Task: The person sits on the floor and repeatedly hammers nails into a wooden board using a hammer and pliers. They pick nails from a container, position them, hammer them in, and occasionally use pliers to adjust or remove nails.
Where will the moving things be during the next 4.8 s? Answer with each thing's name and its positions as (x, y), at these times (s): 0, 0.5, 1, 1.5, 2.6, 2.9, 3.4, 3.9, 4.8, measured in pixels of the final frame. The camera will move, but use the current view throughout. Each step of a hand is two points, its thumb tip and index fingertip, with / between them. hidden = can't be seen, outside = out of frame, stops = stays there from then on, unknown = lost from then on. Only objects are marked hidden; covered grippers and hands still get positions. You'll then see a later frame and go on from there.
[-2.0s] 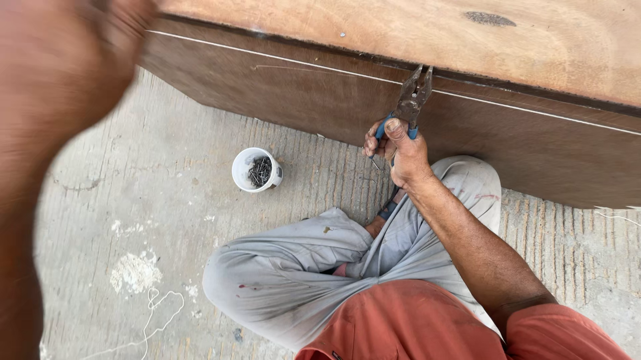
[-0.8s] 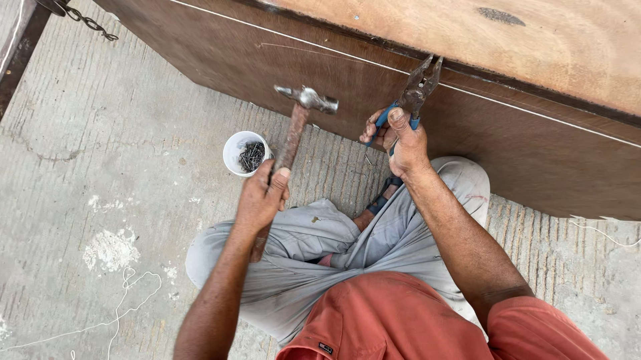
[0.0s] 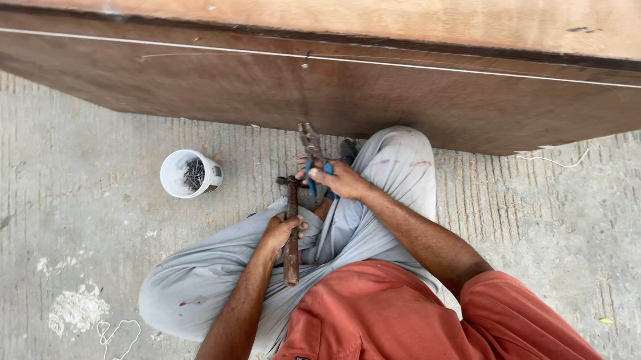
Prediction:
ball-peen hammer with wooden handle: (291, 222) (295, 226) (295, 224) (304, 220) (307, 220) (297, 231) stops
blue-handled pliers: (316, 160) (312, 156) (308, 153) (330, 137) (347, 142) (344, 146) (342, 162) (339, 178) (326, 195)
bent nail: hidden hidden hidden hidden (324, 143) (326, 144) (319, 165) (317, 170) hidden
left hand: (304, 214)/(303, 216) (299, 223)/(296, 224) (299, 220)/(296, 221) (313, 216)/(305, 208) (327, 210)/(316, 207) (275, 177)/(267, 182) (217, 175)/(212, 171) (218, 187)/(208, 185) (203, 195)/(202, 195)
right hand: (309, 171)/(298, 161) (305, 169)/(302, 163) (302, 164)/(305, 165) (324, 150)/(319, 142) (341, 145)/(335, 142) (338, 151)/(335, 149) (336, 167)/(332, 164) (335, 183)/(328, 180) (323, 200)/(314, 198)

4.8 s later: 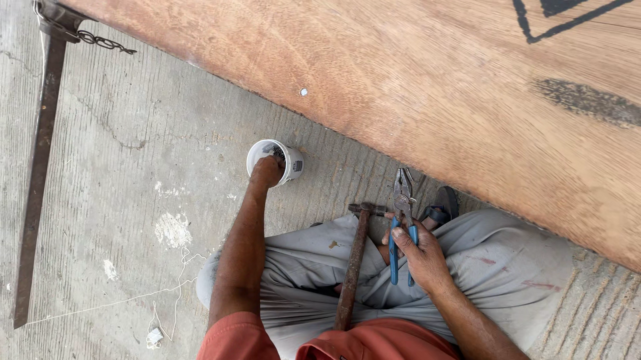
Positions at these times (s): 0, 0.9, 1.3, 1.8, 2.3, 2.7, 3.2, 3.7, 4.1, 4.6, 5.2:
ball-peen hammer with wooden handle: (356, 260) (356, 260) (356, 260) (356, 260) (356, 260) (356, 260) (356, 260) (356, 260) (356, 260) (348, 231) (334, 219)
blue-handled pliers: (403, 222) (396, 207) (412, 184) (429, 178) (417, 185) (405, 185) (393, 186) (393, 200) (393, 214) (394, 237) (394, 237)
bent nail: hidden hidden hidden (420, 160) (418, 160) (417, 160) (413, 159) (413, 164) (413, 170) (412, 177) (412, 177)
long steel nail: hidden hidden hidden hidden (272, 101) (349, 136) (342, 143) (430, 181) (460, 179) (591, 151) (545, 119)
left hand: (287, 164)/(286, 163) (274, 148)/(273, 146) (271, 130)/(273, 127) (286, 121)/(284, 107) (283, 104)/(260, 84) (353, 145)/(349, 130) (346, 150)/(346, 137) (430, 194)/(426, 176) (449, 205)/(443, 174) (370, 206)/(366, 184) (356, 203)/(353, 168)
right hand: (397, 229)/(389, 218) (390, 214)/(385, 206) (407, 190)/(402, 181) (427, 172)/(426, 166) (411, 180)/(415, 181) (398, 184)/(407, 185) (388, 180)/(401, 165) (433, 187)/(435, 178) (456, 189)/(457, 183) (576, 158)/(579, 146) (538, 129)/(533, 119)

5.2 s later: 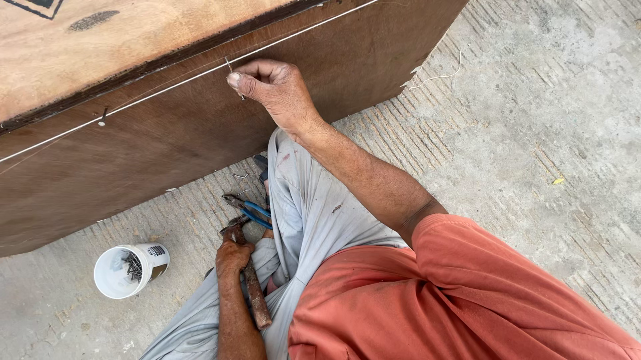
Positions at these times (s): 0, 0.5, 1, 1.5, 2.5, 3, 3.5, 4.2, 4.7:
ball-peen hammer with wooden handle: (247, 272) (222, 269) (217, 223) (236, 217) (189, 187) (191, 185) (189, 181) (204, 194) (196, 190)
long steel nail: (233, 77) (227, 81) (249, 75) (252, 76) stops
left hand: (253, 245)/(227, 226) (225, 246)/(193, 226) (241, 230)/(201, 210) (257, 216)/(248, 215) (233, 179)/(216, 158) (245, 176)/(230, 154) (240, 171)/(227, 149) (246, 175)/(239, 155) (247, 181)/(245, 159)
right hand: (234, 82)/(233, 83) (225, 84)/(227, 87) (252, 75)/(254, 77) (257, 78)/(260, 81) stops

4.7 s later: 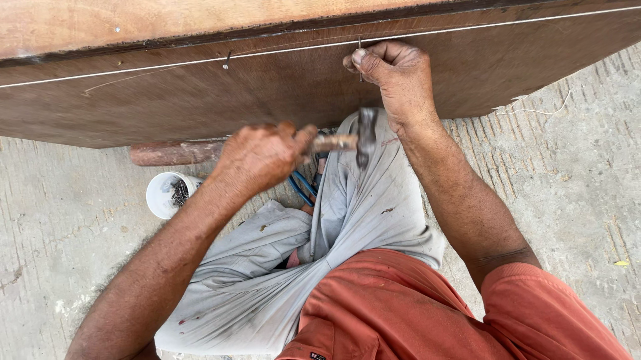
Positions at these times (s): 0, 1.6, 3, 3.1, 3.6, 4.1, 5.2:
ball-peen hammer with wooden handle: (265, 149) (257, 179) (249, 192) (250, 200) (258, 201) (261, 189) (276, 191)
left hand: (306, 154)/(312, 132) (297, 183)/(286, 169) (288, 194)/(274, 176) (290, 202)/(276, 184) (295, 193)/(289, 181) (293, 196)/(279, 174) (307, 204)/(295, 179)
right hand: (358, 57)/(357, 60) (436, 24)/(441, 7) (420, 32)/(434, 5) (418, 37)/(431, 12) (420, 39)/(432, 18) (418, 42)/(432, 22) (415, 40)/(429, 3)

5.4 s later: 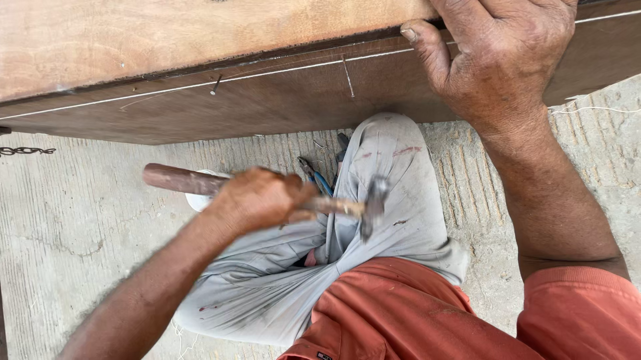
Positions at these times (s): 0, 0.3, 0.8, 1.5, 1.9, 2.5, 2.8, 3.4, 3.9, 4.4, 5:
ball-peen hammer with wooden handle: (275, 195) (304, 222) (276, 195) (287, 212) (293, 210) (292, 176) (266, 152) (294, 209) (285, 180) (269, 157) (314, 154)
left hand: (316, 205)/(309, 182) (323, 225)/(318, 211) (320, 200)/(301, 185) (317, 220)/(308, 201) (317, 203)/(306, 195) (310, 185)/(305, 172) (310, 188)/(299, 176) (320, 201)/(308, 196) (309, 177)/(299, 171) (304, 149)/(294, 146) (328, 158)/(315, 139)
right hand: (433, 42)/(442, 2) (432, 43)/(443, 4) (432, 43)/(443, 12) (431, 44)/(441, 4) (434, 46)/(441, 6) (438, 41)/(447, 1) (433, 47)/(441, 4) (434, 49)/(445, 15) (439, 32)/outside (441, 25)/outside (452, 9)/outside

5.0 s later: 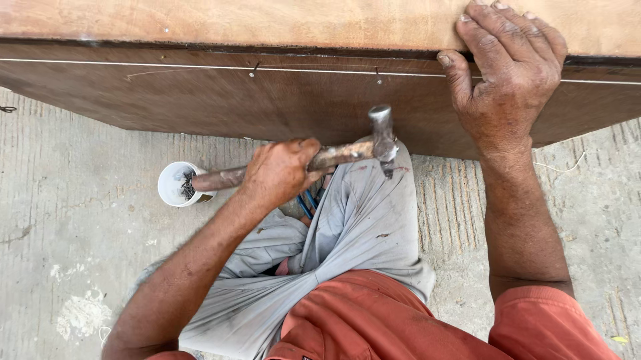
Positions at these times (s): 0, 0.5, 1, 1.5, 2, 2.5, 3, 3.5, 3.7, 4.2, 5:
ball-peen hammer with wooden handle: (302, 164) (241, 204) (256, 195) (195, 196) (153, 231) (162, 221) (187, 230) (252, 242) (273, 246) (291, 247) (294, 232)
steel nail: hidden hidden hidden hidden hidden hidden (404, 69) (385, 22) (378, 29) (368, 22) (365, 20)
left hand: (315, 170)/(306, 150) (266, 197)/(253, 189) (263, 193)/(259, 188) (204, 189)/(187, 187) (173, 216)/(153, 223) (184, 211)/(163, 215) (220, 242)/(211, 216) (275, 252)/(266, 233) (293, 265)/(286, 254) (306, 268)/(298, 254) (308, 261)/(300, 244)
right hand: (452, 57)/(465, 32) (448, 116)/(446, 98) (347, 172)/(343, 163) (266, 169)/(263, 163) (221, 180)/(224, 176) (216, 199)/(203, 190) (408, 77)/(410, 73) (392, 17)/(394, 17) (384, 21)/(390, 16) (373, 26)/(374, 12) (364, 22)/(370, 13)

